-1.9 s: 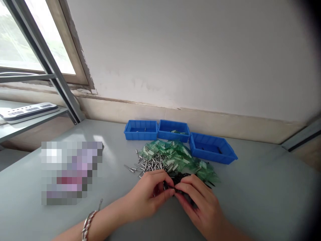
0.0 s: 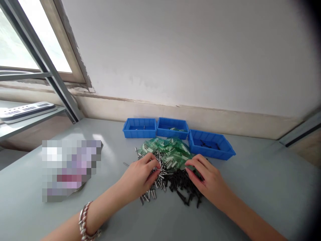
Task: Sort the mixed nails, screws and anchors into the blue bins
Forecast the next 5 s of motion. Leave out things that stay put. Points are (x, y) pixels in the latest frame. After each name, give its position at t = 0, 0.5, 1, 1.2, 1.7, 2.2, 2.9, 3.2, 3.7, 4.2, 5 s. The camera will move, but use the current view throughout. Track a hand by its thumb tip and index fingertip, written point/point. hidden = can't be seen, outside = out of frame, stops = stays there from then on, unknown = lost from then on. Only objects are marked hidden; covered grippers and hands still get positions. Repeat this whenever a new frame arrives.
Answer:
silver metal screw: hidden (152, 154) (129, 128) (128, 130) (127, 130) hidden hidden hidden hidden hidden hidden
left hand: (158, 170)/(159, 172) (150, 153)/(152, 153) (127, 129)/(126, 128) (127, 130)/(126, 129) (126, 130)/(125, 129) (127, 131)/(126, 126) (147, 150)/(151, 148) (154, 166)/(157, 168) (153, 169)/(156, 170) (120, 143)/(113, 138) (166, 189)/(170, 185)
right hand: (191, 168)/(185, 167) (189, 170)/(183, 170) (188, 172)/(182, 172) (188, 172)/(181, 172) (188, 173)/(181, 172) (187, 173)/(181, 172) (181, 191)/(180, 188) (178, 190)/(176, 185) (180, 188)/(172, 183) (179, 187)/(172, 182) (180, 182)/(175, 183)

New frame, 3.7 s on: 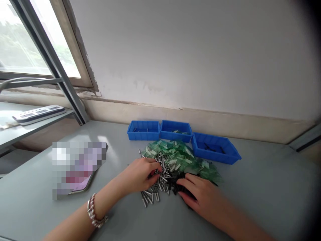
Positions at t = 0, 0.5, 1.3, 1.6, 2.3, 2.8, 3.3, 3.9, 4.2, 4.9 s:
black plastic anchor: hidden hidden hidden (177, 187) (177, 189) (183, 181) (227, 146) hidden hidden hidden
left hand: (158, 171)/(160, 172) (125, 145)/(118, 139) (170, 192)/(175, 188) (172, 191)/(175, 187) (172, 188)/(174, 188) (171, 186)/(175, 180) (168, 183)/(174, 180) (168, 183)/(174, 180) (167, 182)/(174, 179) (162, 180)/(163, 182)
right hand: (184, 191)/(176, 187) (183, 191)/(176, 186) (185, 185)/(179, 186) (183, 187)/(177, 190) (183, 192)/(177, 191) (188, 183)/(182, 182) (226, 147)/(225, 146) (224, 147)/(223, 147) (223, 147)/(223, 147) (214, 153)/(212, 152)

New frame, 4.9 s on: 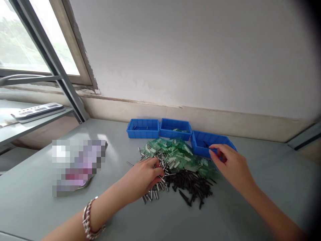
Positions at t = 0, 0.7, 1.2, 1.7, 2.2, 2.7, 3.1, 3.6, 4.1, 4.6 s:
silver metal screw: hidden (172, 184) (173, 187) (174, 183) (174, 180) (161, 160) (137, 125) (133, 129) hidden hidden
left hand: (160, 177)/(162, 179) (170, 186)/(170, 185) (172, 189)/(171, 188) (169, 182)/(171, 181) (168, 178)/(169, 180) (156, 161)/(158, 162) (135, 129)/(134, 128) (132, 131)/(132, 130) (133, 134)/(133, 129) (158, 168)/(157, 170)
right hand: (212, 151)/(210, 149) (181, 188)/(175, 185) (180, 189)/(174, 191) (182, 186)/(176, 189) (183, 183)/(175, 183) (182, 186)/(176, 187) (182, 188)/(175, 189) (181, 189)/(176, 192) (180, 190)/(171, 188) (182, 190)/(174, 190)

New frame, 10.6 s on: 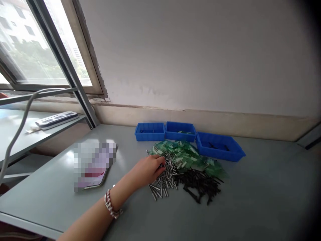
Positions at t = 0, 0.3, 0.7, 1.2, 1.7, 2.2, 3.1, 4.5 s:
silver metal screw: hidden hidden hidden hidden (160, 154) (144, 127) hidden hidden
left hand: (164, 167)/(163, 167) (164, 168)/(163, 167) (160, 168)/(164, 168) (157, 165)/(163, 167) (155, 155)/(161, 155) (144, 131)/(146, 129) (166, 164)/(171, 165) (168, 183)/(171, 179)

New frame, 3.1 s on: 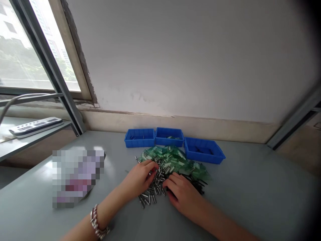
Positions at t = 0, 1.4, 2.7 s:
left hand: (155, 171)/(159, 171) (156, 190)/(159, 185) (153, 177)/(161, 177)
right hand: (171, 191)/(165, 192) (166, 188)/(166, 190) (171, 189)/(170, 186)

